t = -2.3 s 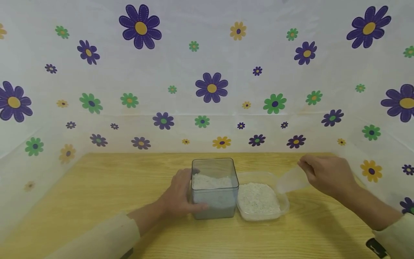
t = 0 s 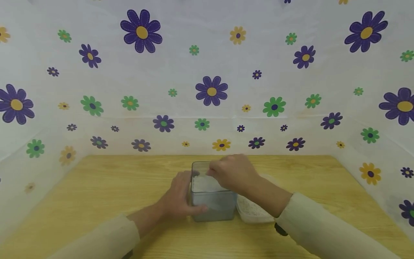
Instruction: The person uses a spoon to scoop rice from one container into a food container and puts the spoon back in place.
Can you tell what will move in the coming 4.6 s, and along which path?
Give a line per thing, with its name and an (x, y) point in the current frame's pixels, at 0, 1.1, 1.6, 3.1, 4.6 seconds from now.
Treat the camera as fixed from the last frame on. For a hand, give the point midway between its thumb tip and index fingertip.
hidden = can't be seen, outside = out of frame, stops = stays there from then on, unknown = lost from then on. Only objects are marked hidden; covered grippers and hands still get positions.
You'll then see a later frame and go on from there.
translucent plastic scoop: (212, 180) (210, 179) (212, 177) (266, 171) (251, 150)
right hand: (203, 170) (207, 167) (215, 160) (263, 158) (250, 138)

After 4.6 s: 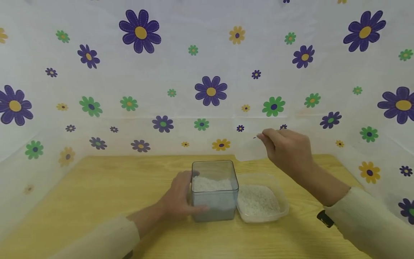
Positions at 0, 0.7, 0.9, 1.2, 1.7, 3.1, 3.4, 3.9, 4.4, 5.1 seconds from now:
translucent plastic scoop: (251, 150) (215, 182) (211, 183) (211, 183) (210, 182) (209, 181) (209, 180) (210, 179) (210, 179) (215, 174)
right hand: (250, 138) (207, 170) (207, 176) (207, 175) (204, 171) (205, 166) (207, 165) (209, 163) (211, 161) (220, 156)

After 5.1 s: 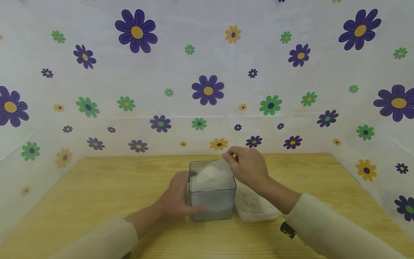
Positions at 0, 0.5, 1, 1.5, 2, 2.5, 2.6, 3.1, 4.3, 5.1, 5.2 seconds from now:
translucent plastic scoop: (213, 173) (226, 166) (256, 163) (281, 169) (283, 171) (277, 178) (274, 181) (264, 194) (204, 177) (204, 183) (204, 183)
right hand: (217, 155) (230, 150) (257, 149) (279, 156) (282, 156) (275, 161) (272, 164) (257, 172) (201, 159) (195, 174) (195, 174)

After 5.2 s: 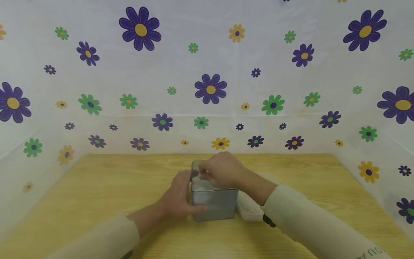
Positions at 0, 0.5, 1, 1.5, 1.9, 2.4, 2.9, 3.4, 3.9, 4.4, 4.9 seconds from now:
translucent plastic scoop: (205, 182) (205, 181) (205, 178) (205, 178) (205, 178) (205, 178) (206, 177) (211, 175) (222, 161) (248, 155) (271, 169)
right hand: (196, 174) (198, 168) (199, 164) (201, 162) (201, 163) (201, 162) (205, 159) (215, 156) (226, 146) (251, 144) (269, 155)

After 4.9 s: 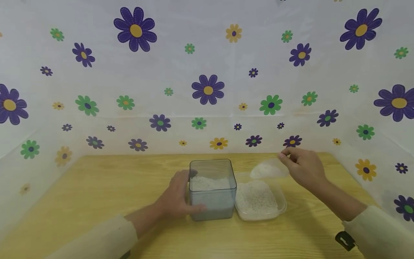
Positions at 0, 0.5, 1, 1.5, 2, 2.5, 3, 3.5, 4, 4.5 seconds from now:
translucent plastic scoop: (270, 169) (276, 190) (281, 187) (264, 154) (227, 160) (215, 171) (214, 181) (211, 181) (208, 182) (207, 180)
right hand: (267, 155) (271, 169) (272, 168) (263, 138) (224, 142) (212, 155) (210, 165) (211, 171) (204, 169) (204, 167)

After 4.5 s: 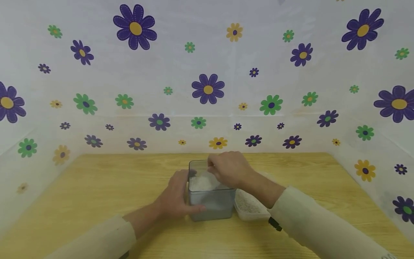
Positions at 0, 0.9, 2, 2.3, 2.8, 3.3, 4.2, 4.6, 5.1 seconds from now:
translucent plastic scoop: (206, 180) (207, 176) (231, 161) (244, 159) (262, 167) (264, 178) (261, 173) (236, 161) (209, 178)
right hand: (203, 167) (209, 159) (236, 149) (247, 149) (263, 157) (265, 164) (256, 156) (239, 145) (209, 161)

